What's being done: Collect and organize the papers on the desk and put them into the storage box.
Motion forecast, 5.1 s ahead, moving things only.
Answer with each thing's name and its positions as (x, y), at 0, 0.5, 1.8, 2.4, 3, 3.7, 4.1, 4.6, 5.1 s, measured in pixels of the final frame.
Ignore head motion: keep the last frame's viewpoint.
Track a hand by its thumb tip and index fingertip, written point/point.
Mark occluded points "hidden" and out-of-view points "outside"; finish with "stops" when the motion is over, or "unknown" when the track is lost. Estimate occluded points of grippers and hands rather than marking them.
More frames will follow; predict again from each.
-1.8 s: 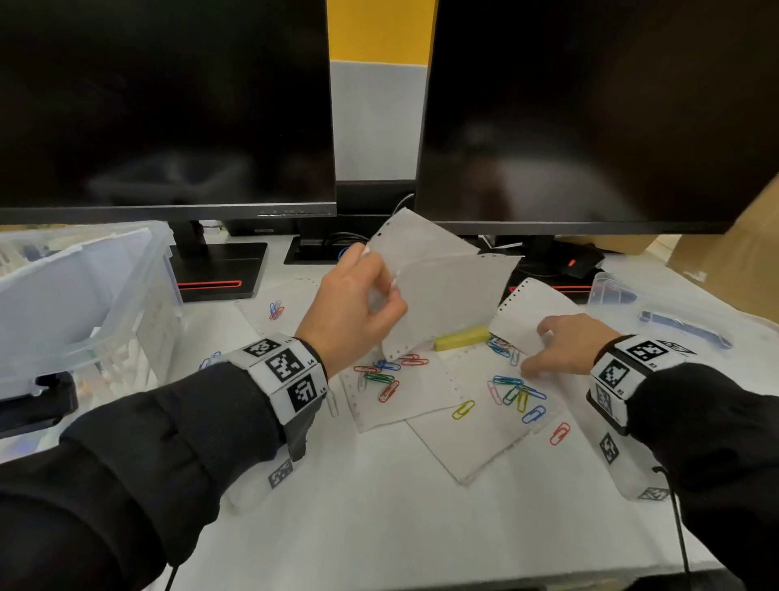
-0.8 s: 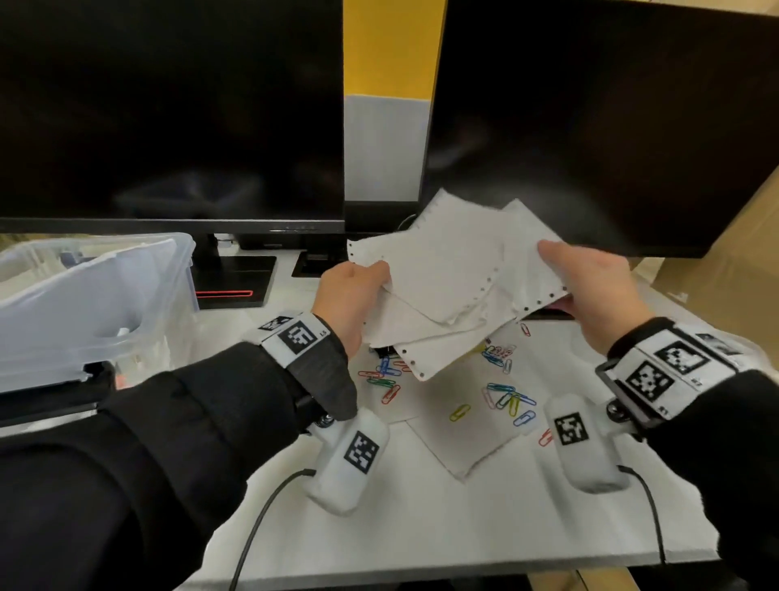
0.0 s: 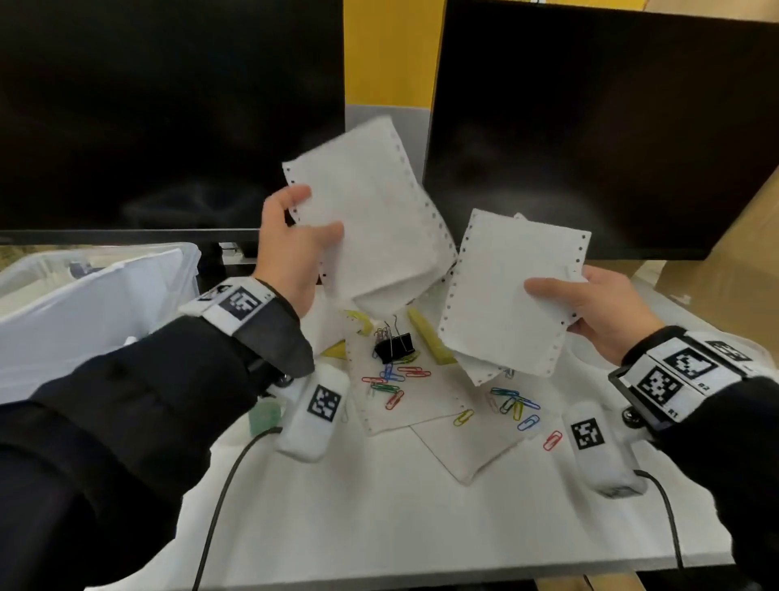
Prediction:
stack of white perforated papers: (369, 213) (453, 299) (536, 254) (496, 295) (517, 301) (478, 272) (459, 284) (443, 274) (449, 272)
white perforated paper sheet: (477, 433) (477, 433) (467, 346) (451, 308) (493, 296) hidden hidden hidden hidden
white perforated paper sheet: (405, 392) (405, 392) (405, 392) (405, 392) (425, 390) (374, 305) (425, 312) hidden hidden
left hand: (339, 228)/(312, 192) (426, 283)/(418, 274) (431, 282)/(429, 282) (460, 254)/(456, 227) (405, 425)/(391, 397) (399, 260)/(392, 251) (419, 260)/(417, 255) (402, 261)/(380, 227) (342, 363)/(318, 351)
right hand: (525, 282)/(526, 270) (513, 260)/(494, 260) (557, 289)/(519, 257) (490, 285)/(492, 282) (532, 292)/(536, 294) (486, 293)/(494, 292) (482, 287)/(487, 270) (458, 302)/(434, 295) (461, 303)/(446, 268)

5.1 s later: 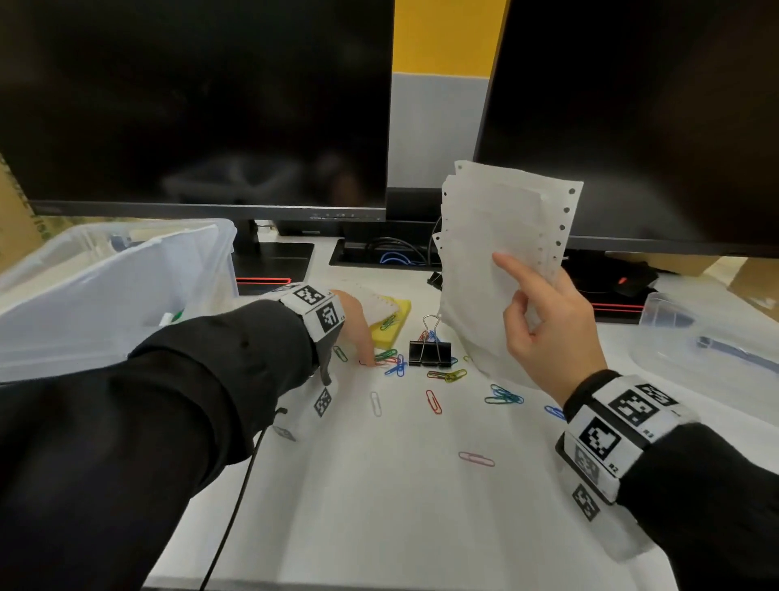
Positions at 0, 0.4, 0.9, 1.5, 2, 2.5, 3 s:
stack of white perforated papers: (502, 262) (506, 265) (529, 228) (428, 279) (412, 340) (416, 357) (427, 328)
white perforated paper sheet: (371, 305) (384, 306) (395, 231) (407, 309) hidden hidden hidden
left hand: (376, 352)/(352, 338) (353, 309)/(347, 310) (366, 166)/(381, 159) (386, 235)/(359, 198) (389, 235)/(379, 252) (425, 241)/(403, 260) (407, 273)/(409, 277)
right hand: (513, 298)/(498, 258) (513, 297)/(501, 252) (540, 261)/(610, 173) (480, 290)/(459, 244) (424, 312)/(453, 257) (423, 273)/(456, 245) (437, 342)/(441, 312)

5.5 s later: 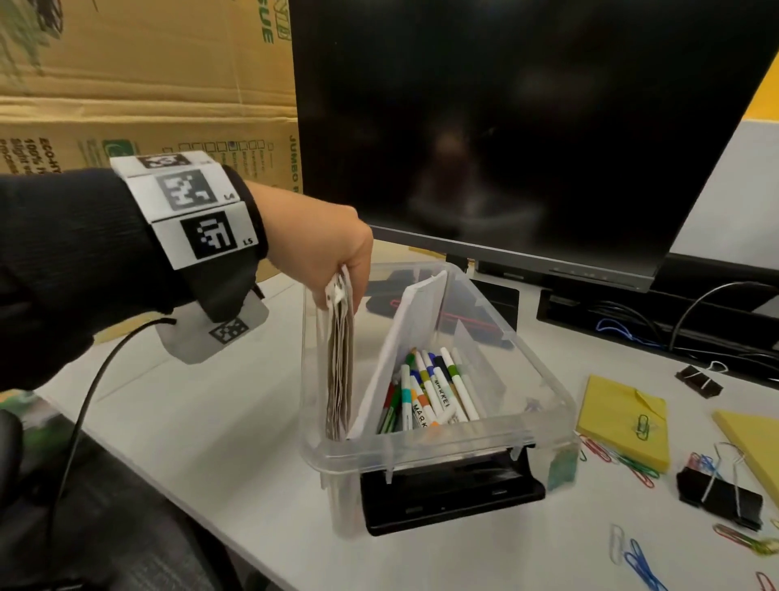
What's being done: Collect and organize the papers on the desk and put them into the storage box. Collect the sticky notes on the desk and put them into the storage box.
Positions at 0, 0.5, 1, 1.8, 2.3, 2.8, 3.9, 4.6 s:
square yellow sticky note pad: (624, 420) (624, 420) (645, 424) (676, 430) (717, 432) outside outside outside
rectangular yellow sticky note pad: (755, 445) (755, 445) (755, 445) (745, 456) outside outside (752, 466) (774, 405)

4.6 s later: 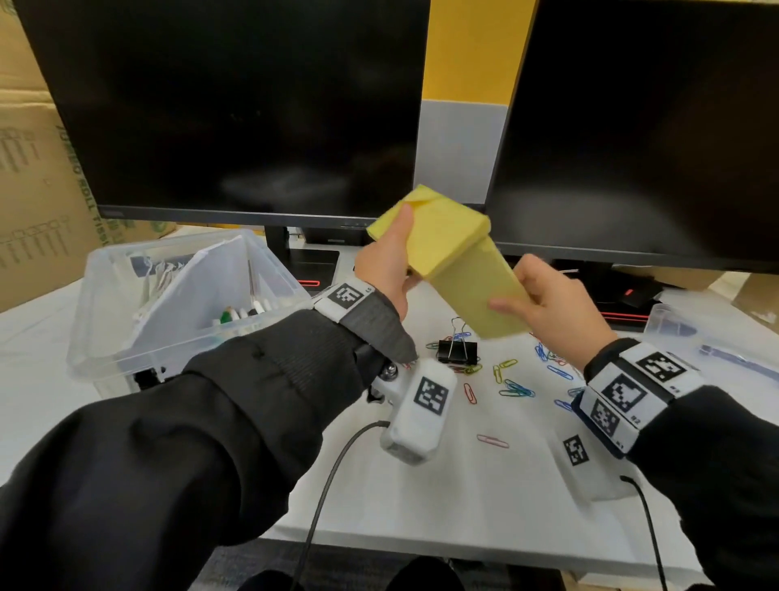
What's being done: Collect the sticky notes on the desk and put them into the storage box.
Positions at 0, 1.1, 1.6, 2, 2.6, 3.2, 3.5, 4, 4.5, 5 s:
square yellow sticky note pad: (432, 229) (450, 227) (422, 230) hidden hidden hidden hidden hidden (156, 254) (156, 254)
rectangular yellow sticky note pad: (481, 288) (450, 306) (424, 309) hidden hidden hidden hidden hidden (151, 285) (151, 285)
left hand: (412, 209)/(400, 230) (491, 262)/(449, 219) (453, 268)/(448, 245) unknown
right hand: (487, 295)/(509, 290) (448, 300)/(440, 261) (432, 316)/(413, 283) unknown

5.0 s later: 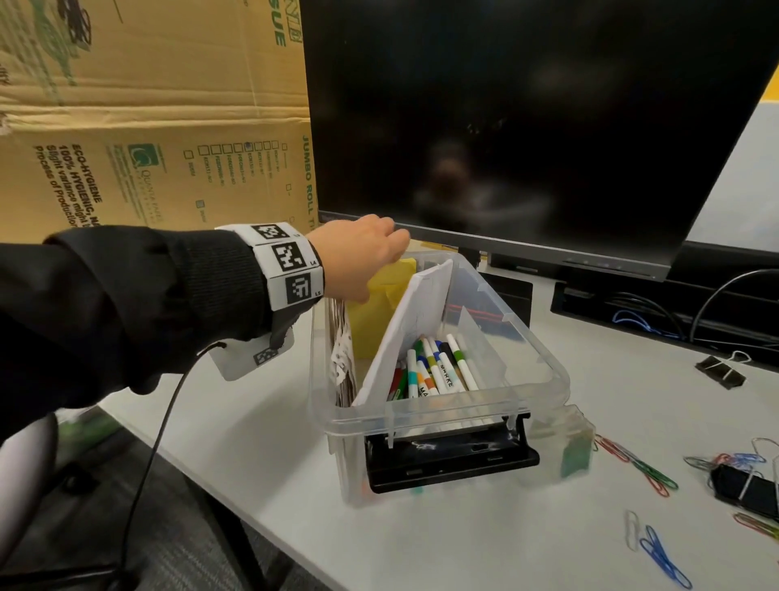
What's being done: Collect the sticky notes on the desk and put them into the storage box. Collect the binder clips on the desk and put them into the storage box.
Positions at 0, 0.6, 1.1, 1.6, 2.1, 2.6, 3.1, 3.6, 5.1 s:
large black binder clip: (746, 490) (746, 490) (746, 490) outside outside outside outside outside outside
small black binder clip: (719, 372) (719, 372) (719, 372) (719, 372) (719, 372) (719, 372) (719, 372) (719, 372) (733, 381)

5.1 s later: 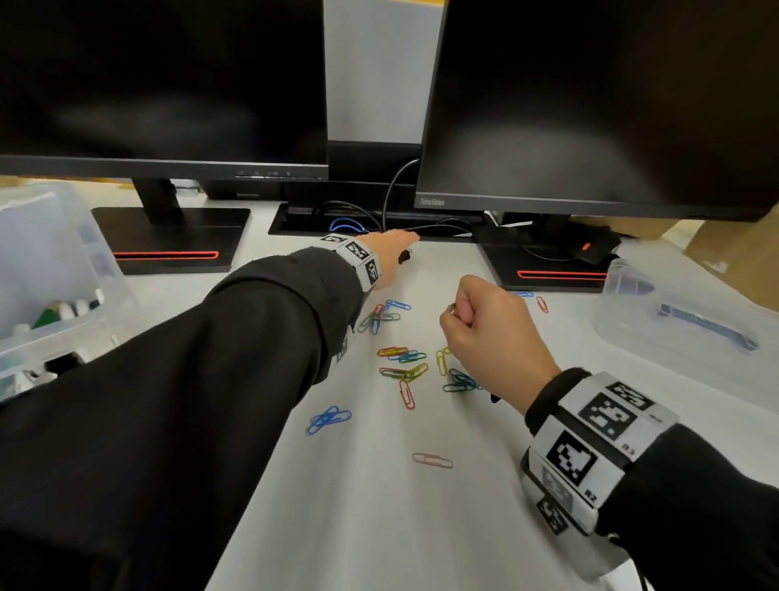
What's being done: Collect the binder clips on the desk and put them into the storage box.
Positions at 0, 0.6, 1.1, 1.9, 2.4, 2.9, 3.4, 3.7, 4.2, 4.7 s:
small black binder clip: (404, 256) (405, 255) (401, 284) (426, 284) (423, 285) (406, 305) (399, 320) (394, 312) (397, 316) (392, 337)
left hand: (378, 271)/(415, 230) (384, 259)/(413, 231) (387, 277)/(409, 261) (383, 283)/(412, 257) (424, 292)/(439, 256) (426, 307)/(409, 294) (407, 324)/(401, 310) (401, 310)/(395, 299) (403, 322)/(404, 313) (420, 346)/(406, 336)
right hand: (453, 307)/(468, 320) (447, 299)/(454, 290) (421, 310)/(430, 256) (426, 294)/(444, 335) (426, 293)/(415, 321) (398, 352)/(412, 342) (393, 346)/(408, 351) (401, 354)/(406, 351) (429, 320)/(413, 335) (424, 319)/(423, 310)

